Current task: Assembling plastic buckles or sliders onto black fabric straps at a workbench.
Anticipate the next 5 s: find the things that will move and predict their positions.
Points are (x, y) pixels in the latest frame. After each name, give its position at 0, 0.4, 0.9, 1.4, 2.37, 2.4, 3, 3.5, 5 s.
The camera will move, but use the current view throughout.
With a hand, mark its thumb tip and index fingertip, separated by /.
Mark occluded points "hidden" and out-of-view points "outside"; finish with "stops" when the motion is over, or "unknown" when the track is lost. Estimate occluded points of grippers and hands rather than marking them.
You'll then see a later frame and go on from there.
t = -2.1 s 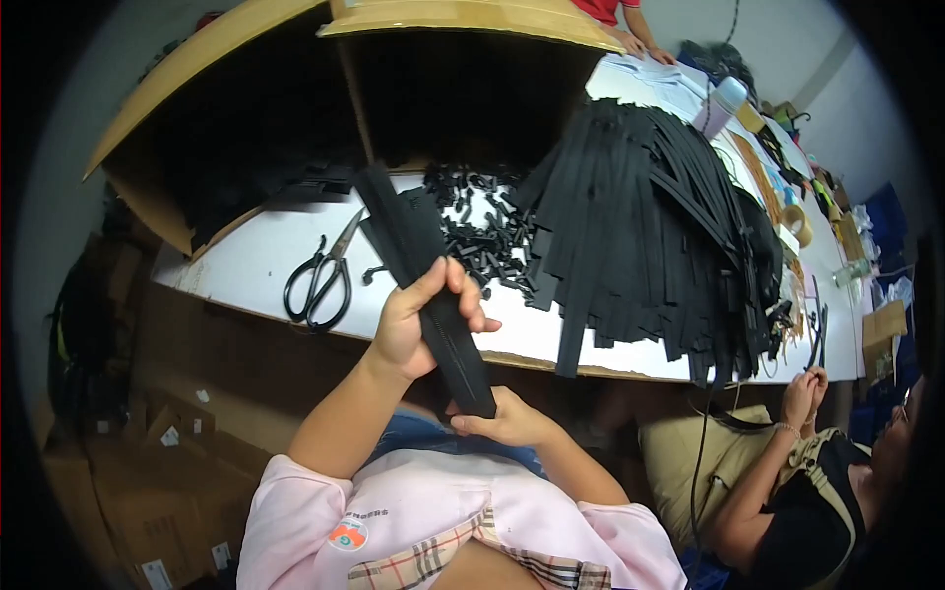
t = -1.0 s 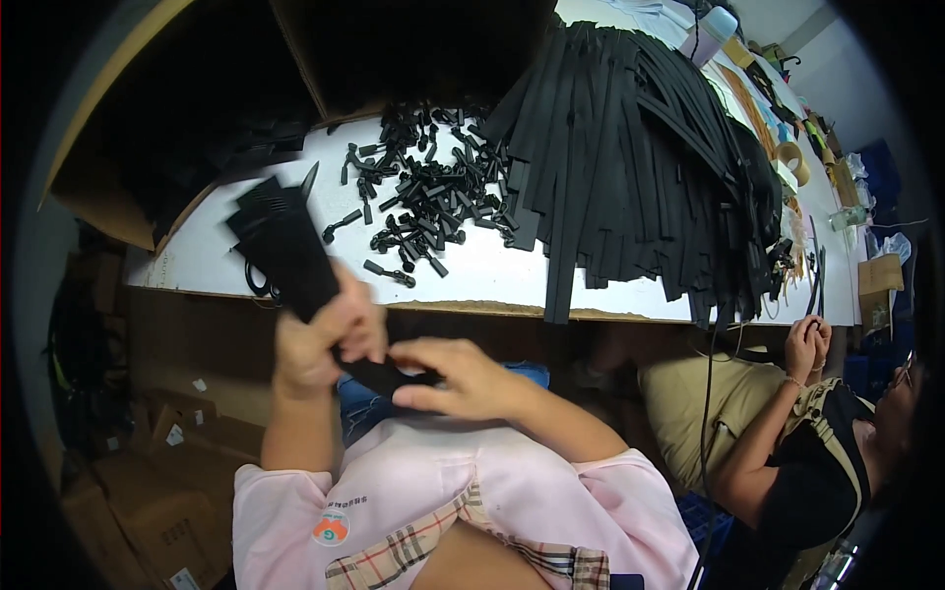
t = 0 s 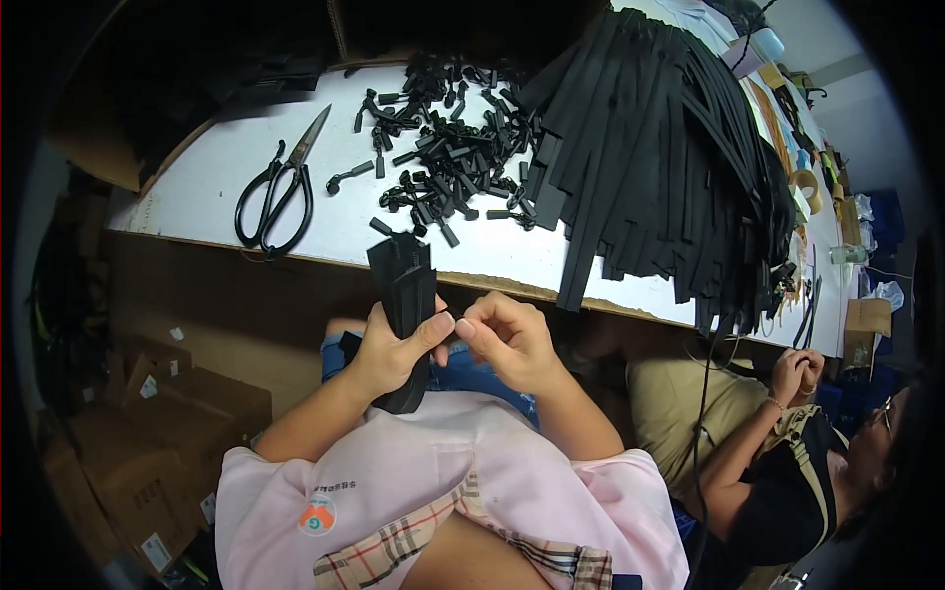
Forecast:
bundle of black zipper straps: (408, 302) (409, 287) (423, 288) (427, 295) (420, 295) (419, 296) (428, 302) (422, 307) (429, 353)
black zipper slider: (506, 215) (506, 215) (522, 243) (513, 272) (483, 281) (482, 283) (476, 324) hidden hidden
left hand: (447, 315)/(447, 310) (446, 293)/(445, 303) (474, 311)/(468, 300) (482, 313)/(478, 303) (476, 315)/(469, 292) (475, 310)/(467, 285) (464, 332)/(473, 312) (468, 327)/(474, 302) (479, 364)/(478, 356)
right hand: (467, 322)/(475, 334) (474, 284)/(497, 274) (524, 254)/(515, 260) (519, 285)/(508, 288) (500, 302)/(489, 304) (499, 310)/(488, 309) (490, 336)/(496, 343) (484, 327)/(483, 341) (487, 361)/(492, 344)

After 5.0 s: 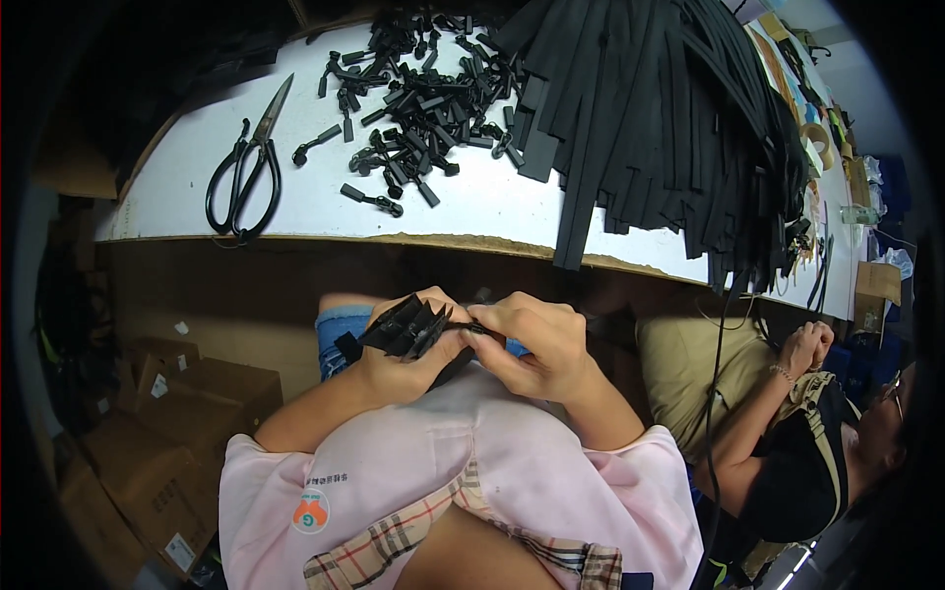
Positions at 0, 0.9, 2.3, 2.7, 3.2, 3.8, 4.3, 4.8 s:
bundle of black zipper straps: (412, 327) (419, 320) (402, 232) (446, 243) (401, 264) (383, 255) (411, 261) (407, 264)
small bunch of black zipper straps: hidden hidden (460, 294) (449, 287) (473, 331) (491, 290) (513, 288) (511, 286)
left hand: (469, 335)/(467, 327) (472, 328)/(470, 319) (455, 238)/(452, 245) (477, 322)/(472, 316) (448, 290)/(453, 308) (434, 268)/(440, 268) (466, 279)/(467, 267) (466, 280)/(463, 258)
right hand: (476, 332)/(480, 314) (479, 324)/(482, 308) (440, 362)/(440, 356) (491, 296)/(475, 239) (463, 321)/(470, 324) (480, 179)/(488, 164) (508, 284)/(486, 253) (499, 282)/(483, 251)

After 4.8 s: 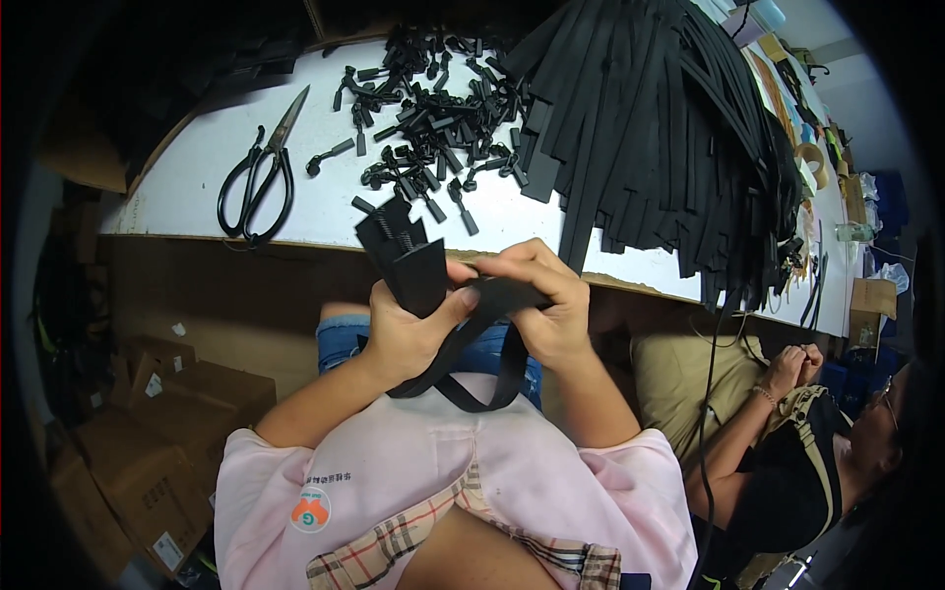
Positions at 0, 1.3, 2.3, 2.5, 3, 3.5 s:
bundle of black zipper straps: (416, 274) (431, 274) (446, 251) (421, 270) (450, 276) (418, 281)
small bunch of black zipper straps: (514, 299) (525, 279) (472, 307) (508, 341) (508, 337) (516, 320)
black zipper slider: hidden hidden (535, 234) (537, 250) (554, 253) hidden
left hand: (472, 292)/(470, 272) (474, 302)/(477, 275) (477, 305)/(478, 294) (435, 304)/(465, 306) (468, 326)/(479, 305) (472, 308)/(463, 317)
right hand: (502, 296)/(489, 265) (495, 285)/(487, 299) (489, 294)/(476, 248) (478, 309)/(487, 270) (494, 324)/(488, 265) (498, 325)/(500, 311)

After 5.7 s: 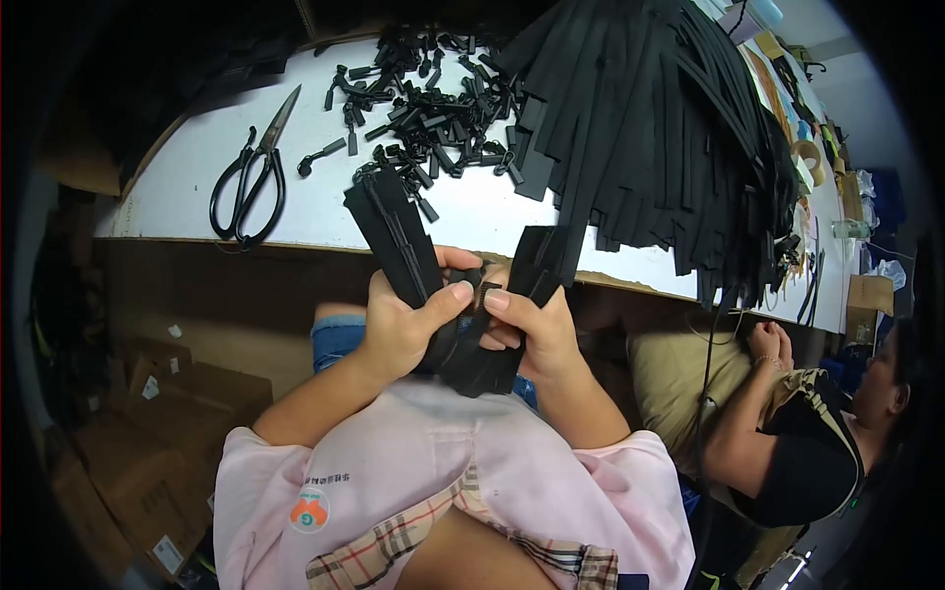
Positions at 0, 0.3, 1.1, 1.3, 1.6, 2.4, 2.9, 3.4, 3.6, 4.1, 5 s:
bundle of black zipper straps: (409, 263) (419, 263) (425, 286) (420, 286) (416, 248) (465, 312) (465, 338) (454, 289) (447, 284) (442, 301) (462, 273)
small bunch of black zipper straps: (534, 276) (522, 282) (542, 311) (550, 318) (498, 324) (550, 283) (608, 276) (562, 327) (531, 357) (548, 351) (507, 328)
black zipper slider: (481, 274) (478, 301) hidden hidden hidden hidden hidden hidden hidden hidden hidden
left hand: (467, 286)/(470, 258) (467, 310)/(476, 282) (486, 315)/(488, 292) (479, 306)/(481, 302) (461, 270)/(464, 271) (492, 332)/(479, 316) (483, 348)/(468, 339) (498, 321)/(498, 309) (495, 317)/(499, 314) (495, 328)/(496, 321) (489, 322)/(484, 336)
right hand: (491, 298)/(488, 298) (496, 311)/(504, 311) (495, 313)/(500, 312) (486, 330)/(502, 312) (468, 368)/(463, 333) (508, 298)/(504, 290) (558, 282)/(565, 269) (502, 325)/(514, 292) (499, 325)/(513, 297) (506, 322)/(516, 301) (498, 311)/(489, 271)

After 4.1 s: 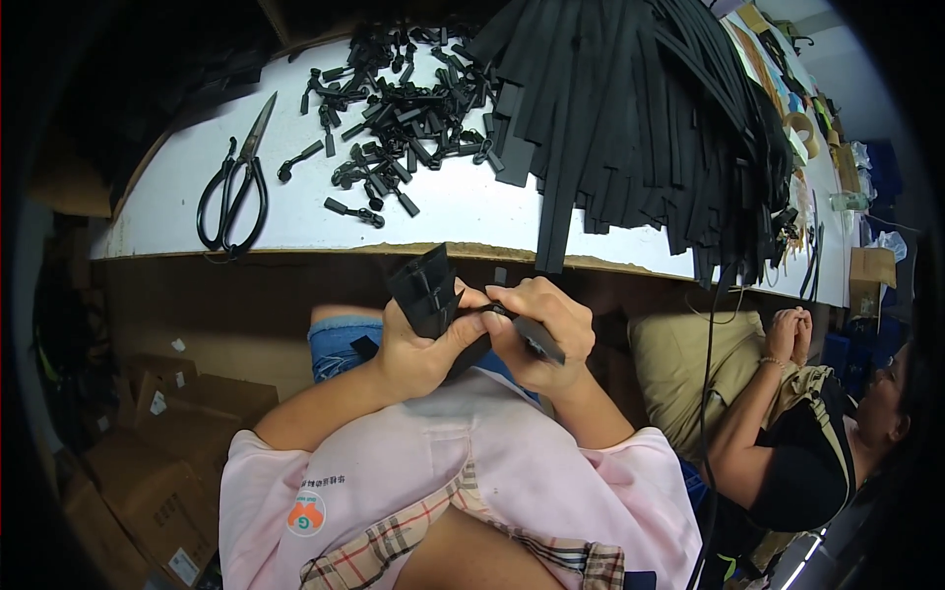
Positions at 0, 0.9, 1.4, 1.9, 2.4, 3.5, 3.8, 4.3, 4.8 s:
bundle of black zipper straps: (427, 295) (444, 265) (382, 286) (320, 271) (359, 276) (383, 250) (389, 266) (393, 289) (378, 242)
small bunch of black zipper straps: (537, 339) (493, 318) (491, 320) (377, 291) (465, 157) (505, 269) (514, 279) (513, 276) (472, 323)
black zipper slider: hidden hidden hidden hidden (440, 209) (451, 287) (451, 288) hidden hidden
left hand: (482, 320)/(483, 312) (474, 313)/(472, 328) (425, 302)/(433, 313) (359, 278)/(374, 304) (411, 288)/(421, 275) (438, 297)/(448, 270) (441, 302)/(455, 275) (459, 306)/(459, 277) (420, 255)/(425, 259)
right hand: (493, 312)/(501, 290) (484, 301)/(470, 260) (454, 328)/(451, 320) (381, 294)/(381, 272) (454, 175)/(447, 164) (474, 297)/(473, 300) (462, 298)/(460, 296) (469, 293)/(470, 312) (444, 362)/(462, 360)

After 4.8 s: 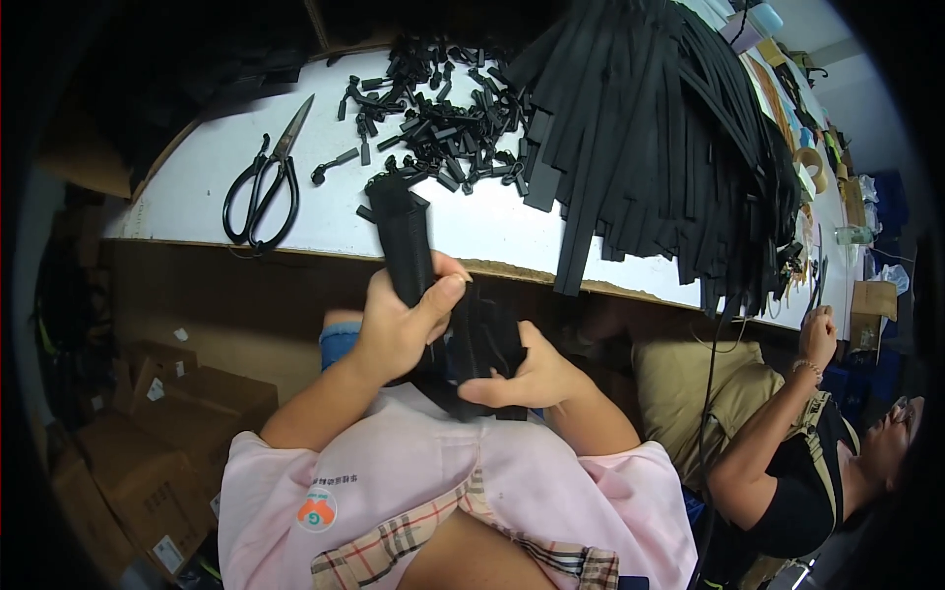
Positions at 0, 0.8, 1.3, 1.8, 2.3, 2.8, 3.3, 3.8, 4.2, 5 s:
bundle of black zipper straps: (408, 254) (397, 277) (393, 262) (395, 266) (392, 270) (398, 270) (394, 272) (427, 278) (411, 278) (417, 313)
small bunch of black zipper straps: (490, 336) (473, 346) (434, 206) (483, 201) (460, 209) (529, 276) (528, 291) (509, 284) (515, 299) (536, 337)
black zipper slider: hidden hidden hidden (471, 212) (471, 236) (472, 265) (463, 277) (467, 308) hidden hidden
left hand: (448, 269)/(451, 273) (443, 302)/(450, 322) (436, 272)/(445, 281) (453, 287)/(451, 279) (448, 288)/(446, 280) (457, 294)/(459, 282) (455, 292)/(454, 262) (453, 313)/(467, 293) (458, 302)/(459, 282) (464, 318)/(462, 316)
right hand: (462, 371)/(478, 371) (464, 337)/(462, 325) (474, 232)/(466, 178) (491, 221)/(493, 196) (484, 237)/(481, 208) (484, 301)/(480, 271) (480, 308)/(478, 286) (481, 319)/(481, 312) (477, 306)/(475, 308) (470, 336)/(491, 314)

